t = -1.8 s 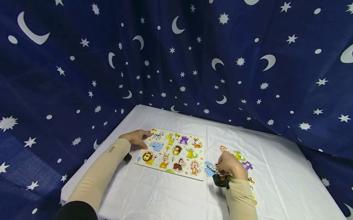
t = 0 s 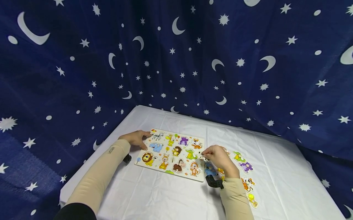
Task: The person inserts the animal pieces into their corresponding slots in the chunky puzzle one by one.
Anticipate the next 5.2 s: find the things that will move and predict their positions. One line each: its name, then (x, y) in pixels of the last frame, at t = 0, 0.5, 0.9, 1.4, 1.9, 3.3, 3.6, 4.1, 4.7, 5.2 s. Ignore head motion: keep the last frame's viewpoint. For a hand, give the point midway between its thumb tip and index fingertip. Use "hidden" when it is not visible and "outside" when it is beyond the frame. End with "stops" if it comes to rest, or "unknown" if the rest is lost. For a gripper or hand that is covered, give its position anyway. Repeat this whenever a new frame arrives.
black and white zebra puzzle piece: (203, 157) (198, 151) (193, 148) (189, 149) (184, 147) (169, 141) (165, 139) (162, 139) (159, 138) (157, 138)
right hand: (208, 157) (202, 150) (198, 149) (193, 148) (189, 147) (173, 141) (171, 140) (168, 140) (164, 138) (162, 139)

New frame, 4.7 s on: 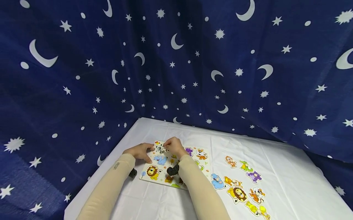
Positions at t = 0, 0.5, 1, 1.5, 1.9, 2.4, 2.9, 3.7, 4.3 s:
right hand: (167, 148) (165, 149) (164, 149) (163, 149) (163, 149) (164, 148) (167, 145) (182, 149) (194, 158)

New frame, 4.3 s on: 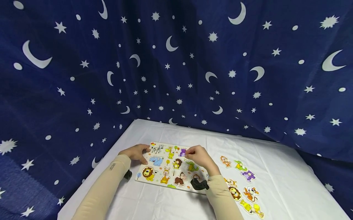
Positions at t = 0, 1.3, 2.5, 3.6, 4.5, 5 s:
blue elephant puzzle piece: (213, 181) (213, 181) (213, 181) (211, 178) (204, 172) (196, 169)
right hand: (190, 158) (217, 178) (216, 182) (217, 179) (207, 171) (199, 170)

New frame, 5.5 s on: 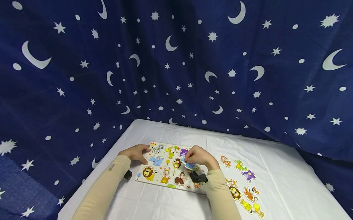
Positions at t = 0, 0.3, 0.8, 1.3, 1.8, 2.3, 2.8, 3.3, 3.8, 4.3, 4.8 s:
blue elephant puzzle piece: (190, 164) (188, 164) (184, 162) (179, 160) (175, 160) (170, 160) (167, 161) (164, 162) (161, 162) (158, 162) (156, 162)
right hand: (192, 164) (189, 163) (185, 161) (179, 159) (175, 159) (172, 160) (168, 161) (165, 161) (162, 161) (159, 161) (157, 162)

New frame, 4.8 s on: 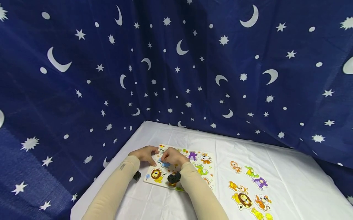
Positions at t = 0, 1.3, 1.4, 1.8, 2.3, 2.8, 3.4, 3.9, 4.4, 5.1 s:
right hand: (166, 164) (166, 164) (166, 163) (167, 160) (178, 160) (189, 162) (207, 171) (219, 176) (240, 187) (249, 196)

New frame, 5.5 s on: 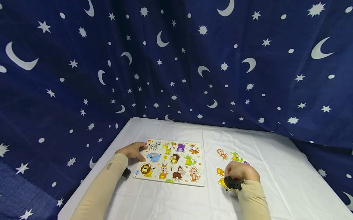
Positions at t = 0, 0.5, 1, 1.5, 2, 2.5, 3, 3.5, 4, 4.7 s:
yellow lion puzzle piece: (224, 184) (224, 184) (224, 183) (223, 181) (222, 177) (218, 171) (209, 168) (199, 162) (192, 161) (180, 161)
right hand: (233, 183) (233, 183) (236, 183) (236, 182) (234, 178) (227, 172) (216, 168) (203, 163) (197, 162) (184, 163)

